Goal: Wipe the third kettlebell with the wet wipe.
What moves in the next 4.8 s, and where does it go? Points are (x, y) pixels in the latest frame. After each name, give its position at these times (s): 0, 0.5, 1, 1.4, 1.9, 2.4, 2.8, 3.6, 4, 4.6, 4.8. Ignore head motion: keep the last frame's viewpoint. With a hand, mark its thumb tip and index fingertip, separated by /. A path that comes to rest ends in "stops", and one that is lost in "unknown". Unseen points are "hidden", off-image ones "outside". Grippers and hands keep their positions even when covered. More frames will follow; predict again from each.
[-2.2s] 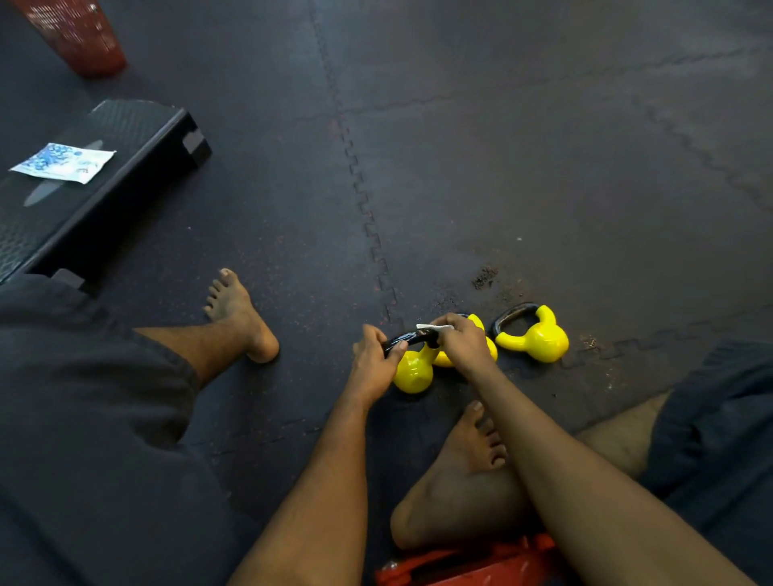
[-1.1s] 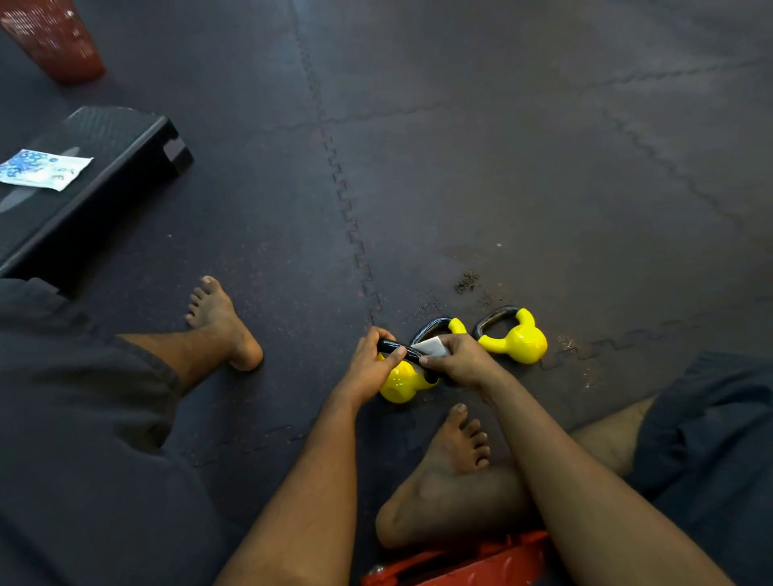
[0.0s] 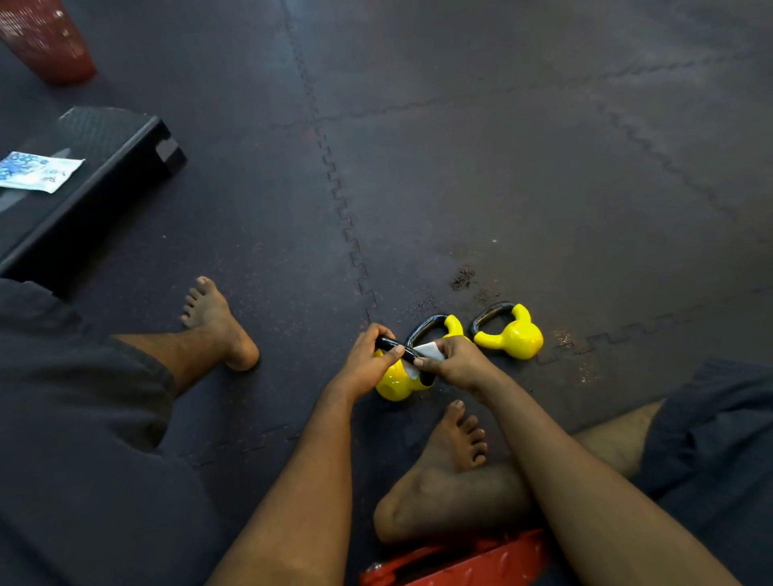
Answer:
yellow kettlebell with black handle: (399, 373) (399, 373) (401, 372) (405, 369) (397, 369) (399, 368) (399, 369) (406, 370) (408, 370) (401, 366) (393, 357)
white wet wipe: (425, 354) (426, 355) (430, 349) (430, 342) (421, 339) (426, 347) (425, 339) (451, 328) (449, 335) (451, 332) (440, 344)
left hand: (400, 349)/(393, 342) (399, 348)/(395, 343) (402, 346)/(397, 339) (397, 341)/(403, 335) (387, 339)/(394, 336) (390, 340)/(396, 338) (392, 342)/(398, 340) (399, 343)/(403, 339) (402, 345)/(406, 339) (385, 338)/(388, 338) (366, 335)/(371, 332)
right hand: (411, 361)/(424, 369) (416, 359)/(424, 367) (420, 355)/(422, 361) (431, 347)/(428, 334) (411, 372)/(432, 333) (411, 377)/(437, 336) (410, 357)/(428, 329) (450, 326)/(448, 318) (449, 330)/(455, 315) (454, 328)/(459, 319) (446, 340)/(442, 330)

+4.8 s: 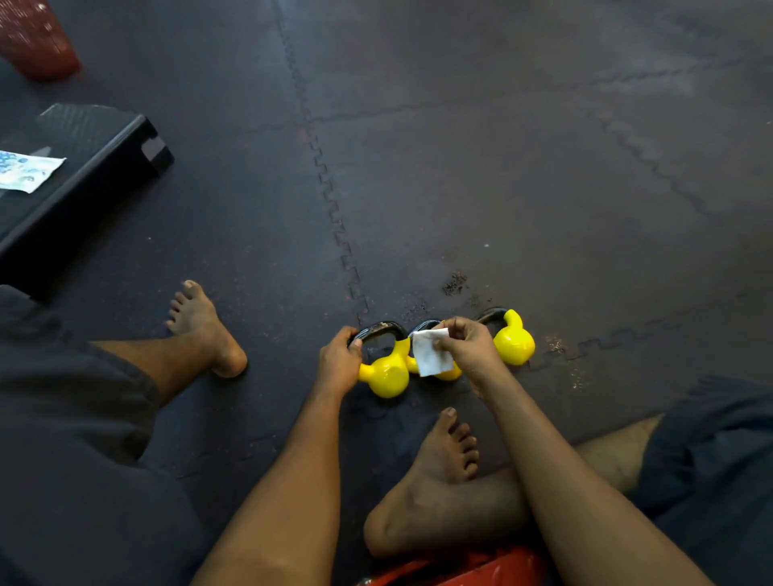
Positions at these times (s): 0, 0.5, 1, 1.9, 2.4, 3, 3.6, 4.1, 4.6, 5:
white wet wipe: (431, 352) (404, 356) (404, 338) (404, 351) (402, 345) (408, 352) (422, 339) (410, 341) (395, 346) (404, 350)
left hand: (357, 341)/(362, 339) (337, 361)/(329, 362) (408, 330)/(397, 331) (379, 335)/(395, 339) (382, 332)/(385, 327) (398, 338)/(405, 332) (393, 336)/(406, 324) (394, 333)/(407, 322) (384, 327)/(386, 329) (382, 337)/(384, 336)
right hand: (438, 347)/(434, 337) (413, 340)/(408, 349) (410, 342)/(406, 336) (421, 338)/(428, 338) (426, 340)/(430, 339) (420, 344)/(424, 335) (445, 321)/(440, 329) (418, 334)/(422, 336) (434, 356)/(426, 334) (408, 345)/(414, 356)

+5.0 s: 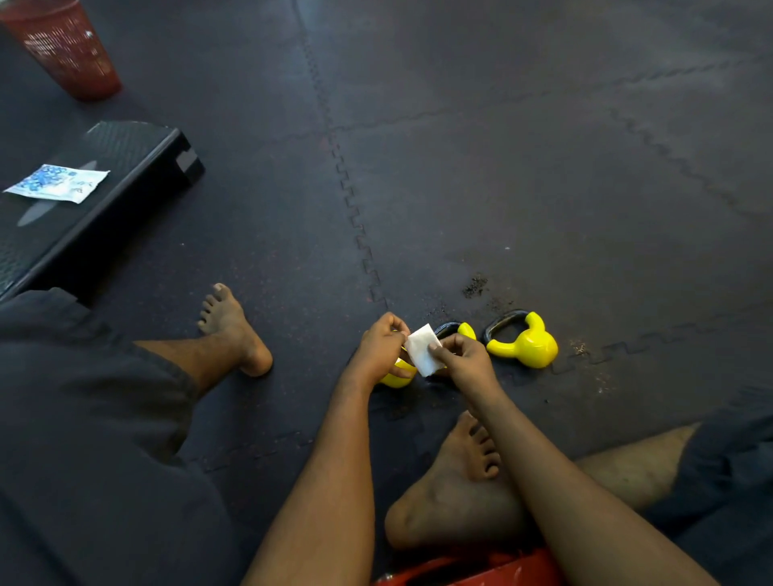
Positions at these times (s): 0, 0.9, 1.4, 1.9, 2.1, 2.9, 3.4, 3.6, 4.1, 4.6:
yellow kettlebell with black handle: (391, 370) (389, 363) (405, 377) (416, 390) (415, 385) stops
white wet wipe: (424, 350) (431, 356) (450, 342) (424, 396) (430, 382) (446, 359) stops
left hand: (403, 337)/(405, 337) (365, 364)/(352, 365) (375, 371)/(379, 354) (397, 378)/(412, 360) (404, 374)/(412, 353) (411, 366)/(414, 348) (411, 362)/(416, 343) (411, 359)/(416, 342) (407, 356)/(413, 341) (405, 357)/(408, 340)
right hand: (429, 346)/(434, 357) (433, 349)/(435, 349) (454, 343)/(447, 336) (423, 368)/(426, 377) (426, 355)/(431, 373) (433, 349)/(430, 356) (442, 369)/(442, 346) (436, 373)/(446, 347) (446, 386)/(450, 345) (447, 381)/(451, 343)

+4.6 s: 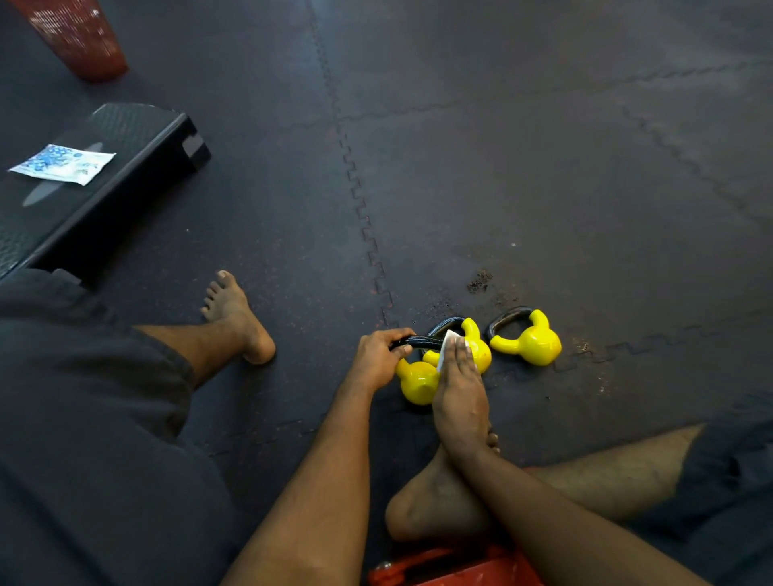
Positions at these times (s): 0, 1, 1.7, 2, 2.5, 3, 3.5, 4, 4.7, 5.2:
yellow kettlebell with black handle: (419, 373) (420, 376) (420, 379) (412, 383) (402, 381) (401, 382) (387, 380) (399, 381) stops
white wet wipe: (447, 348) (437, 358) (444, 376) (443, 379) (444, 359) (429, 357) (414, 362) (422, 360) stops
left hand: (409, 349)/(412, 333) (408, 353)/(414, 337) (409, 349)/(399, 349) (424, 347)/(405, 347) (409, 346)/(411, 339) (408, 345)/(402, 356) (368, 348)/(377, 354) (393, 343)/(398, 346) (387, 344)/(390, 354) (395, 347)/(398, 354)
right hand: (450, 375)/(455, 337) (437, 348)/(432, 340) (437, 363)/(435, 356) (434, 366)/(427, 362) (444, 347)/(439, 344) (422, 362)/(419, 350) (409, 359)/(397, 360) (439, 333)/(399, 364) (440, 344)/(410, 360) (437, 336)/(413, 364)

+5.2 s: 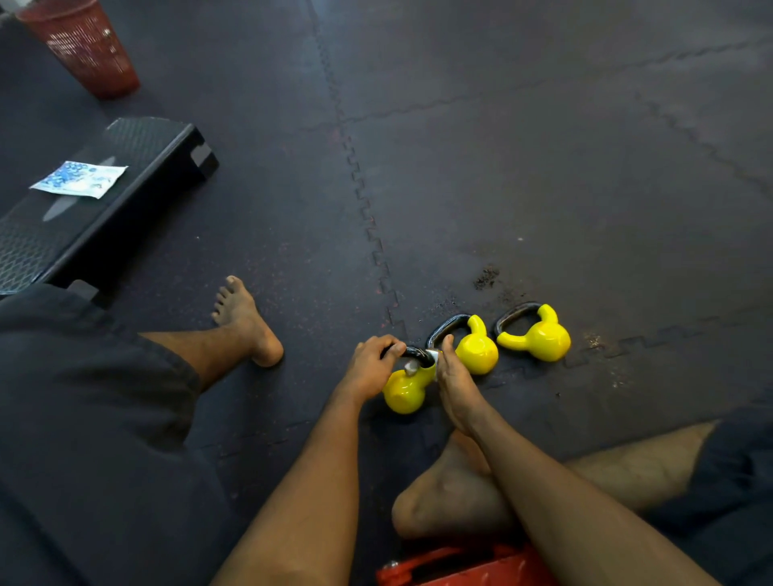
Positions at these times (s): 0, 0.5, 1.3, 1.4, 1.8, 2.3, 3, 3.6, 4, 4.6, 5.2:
white wet wipe: (430, 358) (427, 368) (422, 359) (414, 358) (416, 359) (420, 362) (421, 362) (415, 359) (409, 368) (411, 366) (413, 372)
left hand: (399, 346)/(403, 353) (402, 351)/(406, 356) (387, 341)/(388, 353) (381, 342)/(382, 355) (391, 342)/(392, 352) (391, 342)/(393, 354) (393, 342)/(394, 353) (390, 341)/(394, 352) (388, 341)/(394, 351) (405, 339)/(411, 351) (406, 335)/(411, 344)
right hand: (439, 334)/(417, 363) (441, 336)/(403, 374) (424, 343)/(410, 353) (418, 344)/(409, 351) (422, 349)/(418, 345) (424, 348)/(416, 350) (426, 348)/(420, 347) (400, 378)/(426, 345) (397, 393)/(413, 353) (399, 397)/(420, 369) (410, 389)/(421, 360)

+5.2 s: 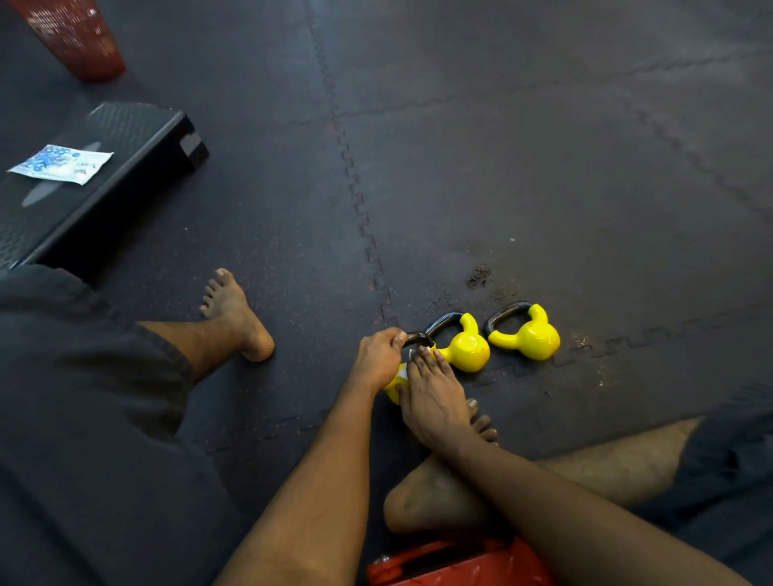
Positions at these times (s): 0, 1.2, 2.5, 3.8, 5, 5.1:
white wet wipe: (406, 369) (434, 349) (423, 343) (440, 352) stops
left hand: (400, 332)/(405, 340) (401, 342)/(406, 348) (401, 339)/(401, 350) (414, 342)/(409, 351) (399, 340)/(399, 354) (397, 338)/(403, 351)
right hand: (403, 385)/(414, 356) (414, 365)/(418, 351) (427, 351)/(425, 339) (432, 363)/(432, 355) (422, 361)/(424, 351) (428, 359)/(434, 356)

